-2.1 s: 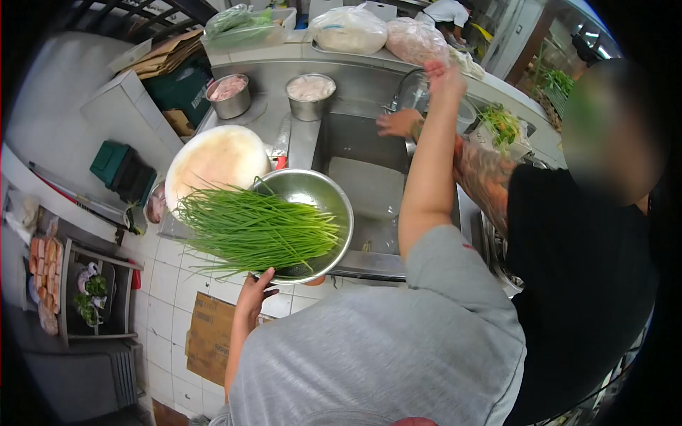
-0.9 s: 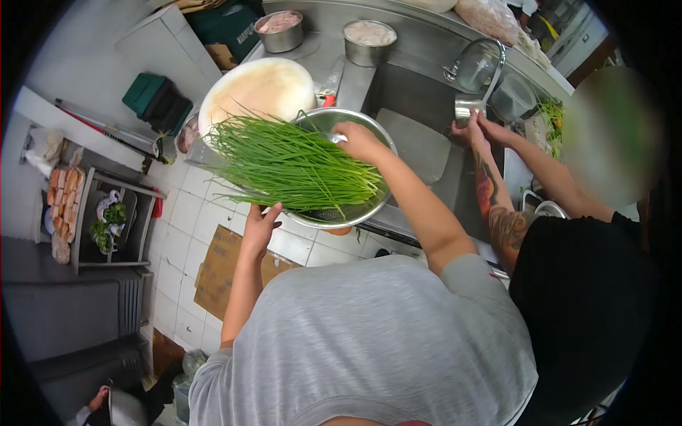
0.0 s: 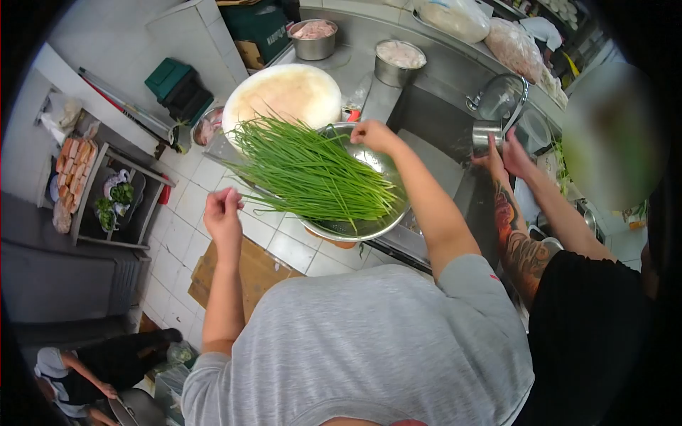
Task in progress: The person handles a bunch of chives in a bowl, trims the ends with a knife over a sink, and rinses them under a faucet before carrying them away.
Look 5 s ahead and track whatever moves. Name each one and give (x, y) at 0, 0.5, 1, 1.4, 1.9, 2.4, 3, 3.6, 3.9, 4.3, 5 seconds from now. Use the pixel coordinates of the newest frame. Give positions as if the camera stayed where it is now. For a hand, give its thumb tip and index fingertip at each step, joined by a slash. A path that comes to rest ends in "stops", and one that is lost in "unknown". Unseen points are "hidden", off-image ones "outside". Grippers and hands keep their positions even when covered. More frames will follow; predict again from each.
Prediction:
bunch of green chives: (315, 173) (315, 173) (315, 173) (312, 174) (313, 170) (309, 166) (307, 168) (303, 168) (300, 161) (304, 159) (307, 161)
left hand: (233, 191)/(232, 191) (335, 122)/(347, 133) (305, 171)/(313, 167) (283, 196)/(289, 189) (283, 210)/(285, 202) (310, 216)/(307, 203) (326, 220)/(319, 207) (334, 210)/(329, 199) (322, 196)/(317, 184) (329, 196)/(322, 178) (326, 206)/(328, 187)
right hand: (353, 143)/(355, 140) (378, 132)/(376, 134) (487, 111)/(483, 112) (351, 169)/(354, 144) (347, 149)/(343, 125) (356, 183)/(360, 154) (358, 177)/(361, 162) (333, 170)/(333, 167) (345, 180)/(351, 173) (350, 176)/(355, 158) (356, 183)/(359, 138)

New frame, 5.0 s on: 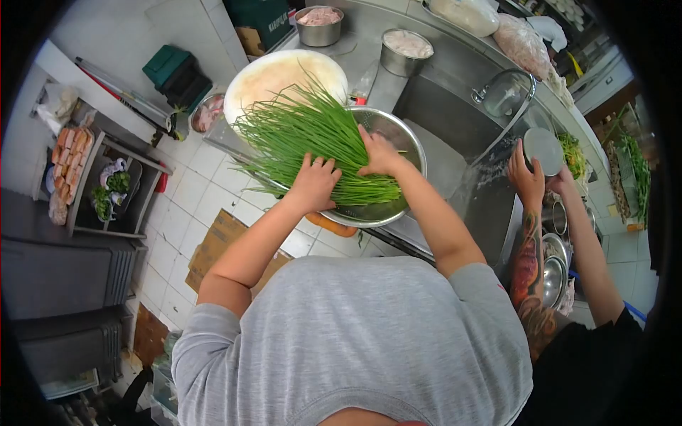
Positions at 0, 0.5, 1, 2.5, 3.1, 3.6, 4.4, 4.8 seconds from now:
bunch of green chives: (314, 147) (322, 149) (322, 143) (326, 142) (320, 138) (322, 138) (330, 127) (330, 127)
left hand: (332, 193)/(334, 174) (327, 203)/(332, 183) (333, 206)/(329, 179) (338, 221)/(330, 219) (297, 213)/(290, 210) (287, 194)/(278, 177) (304, 193)/(301, 190) (316, 188)/(315, 185)
right hand: (362, 171)/(366, 126) (369, 162)/(368, 129) (370, 141)/(370, 126) (348, 202)/(345, 177) (356, 159)/(355, 140) (349, 197)/(347, 173) (350, 178)/(352, 172) (337, 189)/(335, 183)

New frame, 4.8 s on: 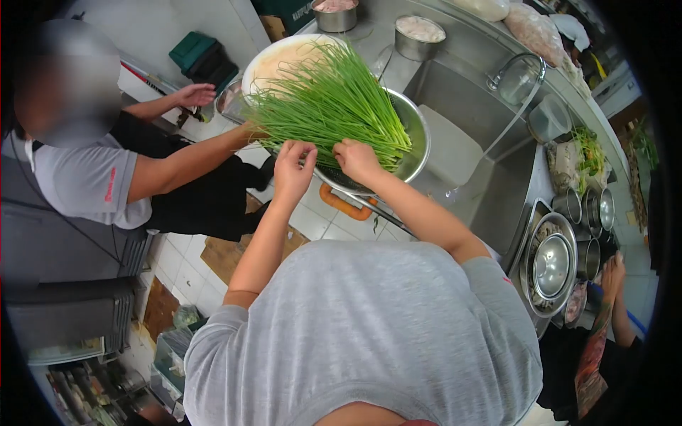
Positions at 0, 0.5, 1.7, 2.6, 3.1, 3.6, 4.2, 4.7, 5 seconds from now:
steel colander bowl: (371, 143) (371, 143) (371, 143) (371, 143) (371, 143) (368, 135) (430, 136) (480, 169) (481, 186)
bunch of green chives: (330, 112) (330, 112) (330, 112) (330, 112) (330, 112) (343, 115) (413, 102) (492, 145) (491, 157)
chrome faucet handle: (493, 82) (493, 82) (475, 78) (488, 76) (491, 80) stops
left hand: (315, 152)/(313, 148) (335, 136)/(334, 135) (478, 85)/(475, 87) (497, 76)/(487, 69) (507, 150)/(502, 146) (386, 175)/(390, 188) (418, 180)/(421, 181) (349, 140)/(324, 114) (328, 136)/(307, 115)
right hand: (340, 157)/(338, 152) (350, 147)/(348, 141) (512, 214)/(509, 215) (519, 108)/(518, 109) (554, 97)/(548, 92) (479, 152)/(482, 148) (481, 154)/(467, 155) (492, 209)/(486, 207) (493, 227)/(490, 226)

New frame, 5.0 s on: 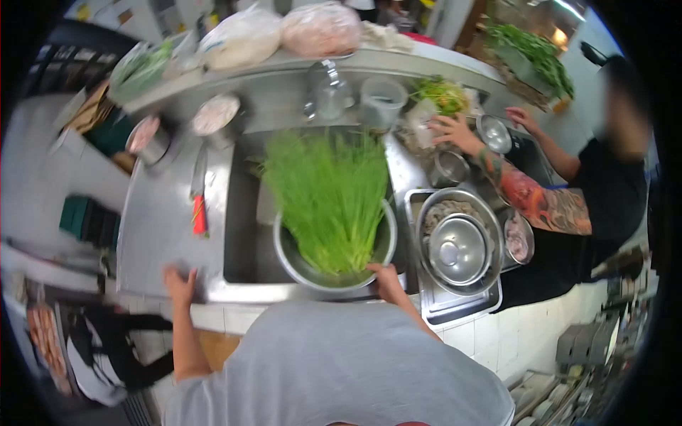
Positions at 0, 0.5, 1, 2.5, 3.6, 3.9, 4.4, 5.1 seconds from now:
steel colander bowl: (335, 236) (336, 236) (335, 235) (345, 227) (345, 236) (321, 238) (327, 232) (340, 235)
bunch of green chives: (328, 202) (316, 200) (314, 195) (347, 178) (376, 199) (351, 207) (369, 196) (383, 194)
left hand: (194, 273)/(170, 264) (199, 213)/(189, 210) (193, 197)/(193, 195) (197, 121)/(192, 123) (248, 136)/(242, 136) (277, 131)/(272, 127) (450, 140)/(445, 133) (378, 123)/(380, 123)
right hand: (369, 265)/(369, 262) (372, 269)/(379, 263) (372, 269)/(379, 263) (372, 270)/(374, 270) (363, 271)/(361, 269) (344, 269)/(341, 270) (340, 266)/(336, 265) (356, 266)/(353, 264)

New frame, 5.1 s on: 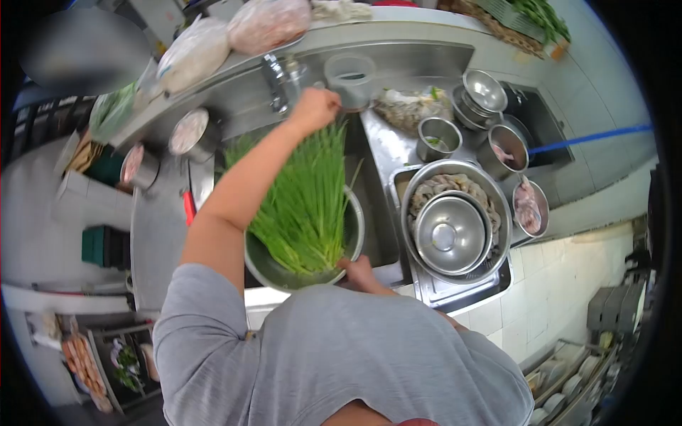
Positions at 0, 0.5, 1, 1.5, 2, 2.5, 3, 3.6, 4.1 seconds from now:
steel colander bowl: (305, 236) (305, 229) (262, 246) (262, 224) (241, 239) (195, 271) (161, 289) (158, 289) (168, 288)
bunch of green chives: (298, 202) (291, 192) (237, 210) (237, 204) (213, 223) (172, 259) (144, 276) (139, 273) (152, 276)
left hand: (334, 106)/(337, 105) (247, 221)/(244, 218) (242, 264)/(247, 263) (200, 280)/(197, 275) (212, 326)/(207, 324) (202, 377)/(191, 383) (182, 394)/(172, 401) (178, 387)/(168, 392) (176, 362)/(161, 373)
right hand: (339, 262)/(337, 259) (346, 256)/(347, 252) (315, 251)/(318, 248) (315, 252)/(315, 247) (296, 252)/(295, 247) (243, 272)/(244, 263) (196, 285)/(198, 281) (187, 281)/(189, 279) (198, 277)/(210, 275)

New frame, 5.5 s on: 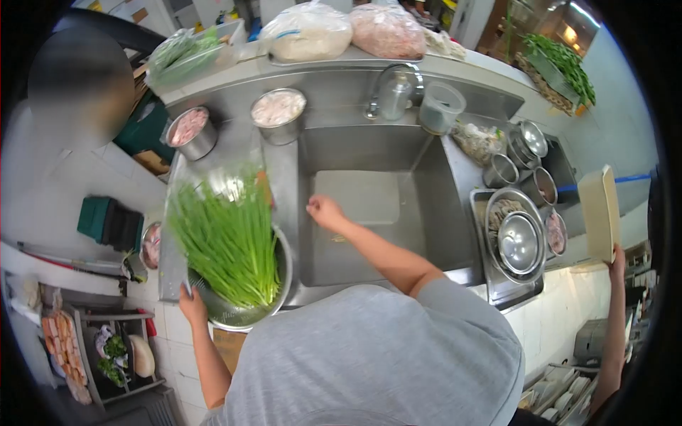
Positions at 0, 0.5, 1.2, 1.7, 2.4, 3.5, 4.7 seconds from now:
steel colander bowl: (240, 275) (240, 272) (238, 245) (235, 244) (249, 244) stops
bunch of green chives: (229, 240) (247, 234) (270, 218) (267, 219) (266, 207) (289, 207) (247, 211)
red-handled knife: (263, 179) (259, 156) (317, 195) (362, 226) (363, 221) (319, 184) (267, 158)
left hand: (193, 286)/(183, 283) (190, 260)/(183, 253) (230, 198)/(220, 182) (311, 278)/(291, 228) (284, 181)/(235, 144) (311, 205)/(291, 175) (246, 176)/(248, 168)
right hand: (308, 207)/(312, 204) (265, 176)/(276, 166) (308, 213)/(309, 212) (359, 223)/(357, 224) (365, 233)/(368, 223) (306, 169)/(316, 161) (269, 177)/(276, 167)

